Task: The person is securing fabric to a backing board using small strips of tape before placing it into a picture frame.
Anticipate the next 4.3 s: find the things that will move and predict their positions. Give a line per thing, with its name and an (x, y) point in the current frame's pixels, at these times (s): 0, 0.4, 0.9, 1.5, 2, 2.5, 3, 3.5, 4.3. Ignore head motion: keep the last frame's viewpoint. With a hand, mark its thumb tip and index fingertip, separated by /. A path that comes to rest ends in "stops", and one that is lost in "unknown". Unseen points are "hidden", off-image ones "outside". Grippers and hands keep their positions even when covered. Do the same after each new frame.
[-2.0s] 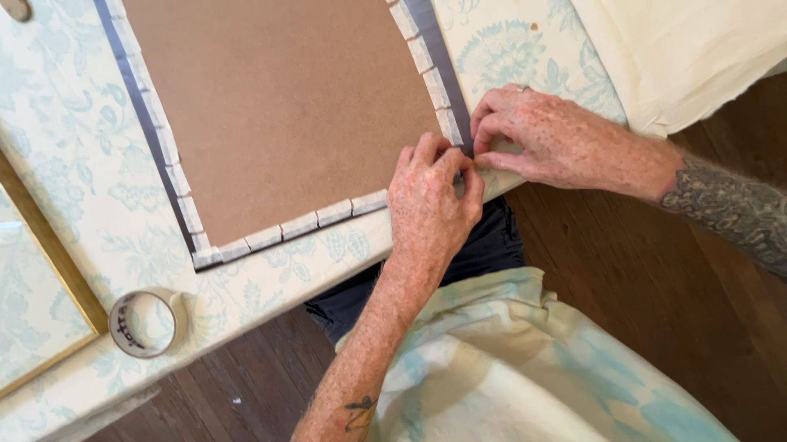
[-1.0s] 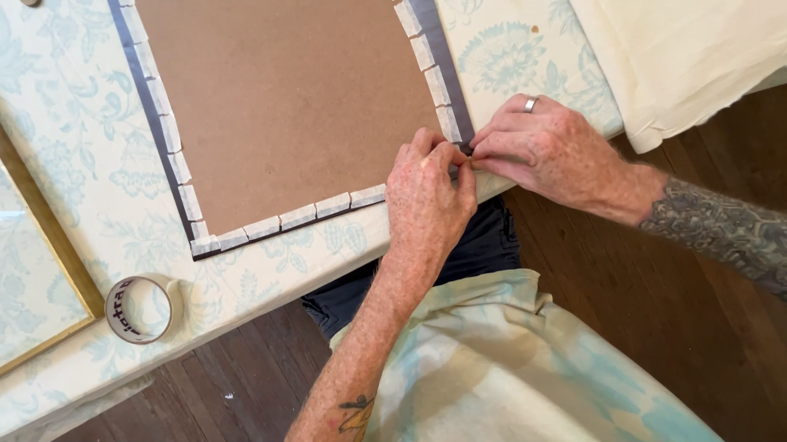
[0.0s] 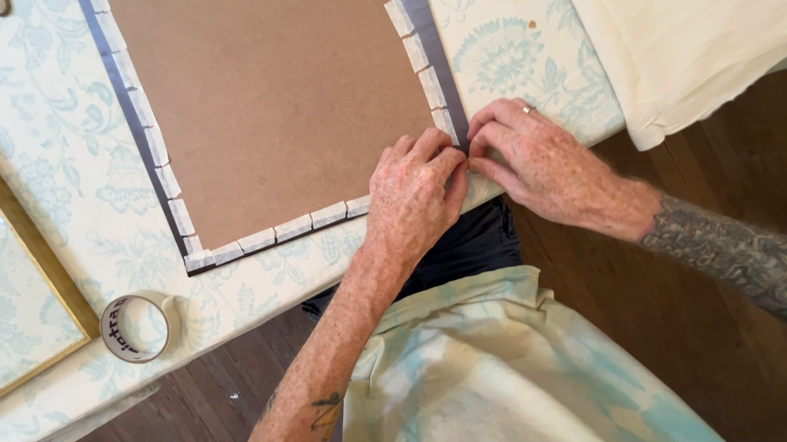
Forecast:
small strip of white tape: hidden hidden (463, 164) (468, 159) (474, 163) (484, 162) (483, 163) (478, 156) (474, 160)
left hand: (463, 164)/(455, 168) (455, 165)/(453, 167) (471, 191)/(465, 173) (478, 196)/(463, 171) (472, 194)/(470, 165) (482, 202)/(478, 160) (488, 213)/(479, 163) (490, 213)/(478, 163) (492, 222)/(478, 164)
right hand: (470, 165)/(477, 155) (469, 162)/(479, 157) (467, 164)/(482, 161) (472, 161)/(488, 161) (481, 166)/(499, 148) (514, 177)/(509, 157) (511, 173)/(498, 157) (503, 157)/(493, 153) (516, 131)/(487, 127)

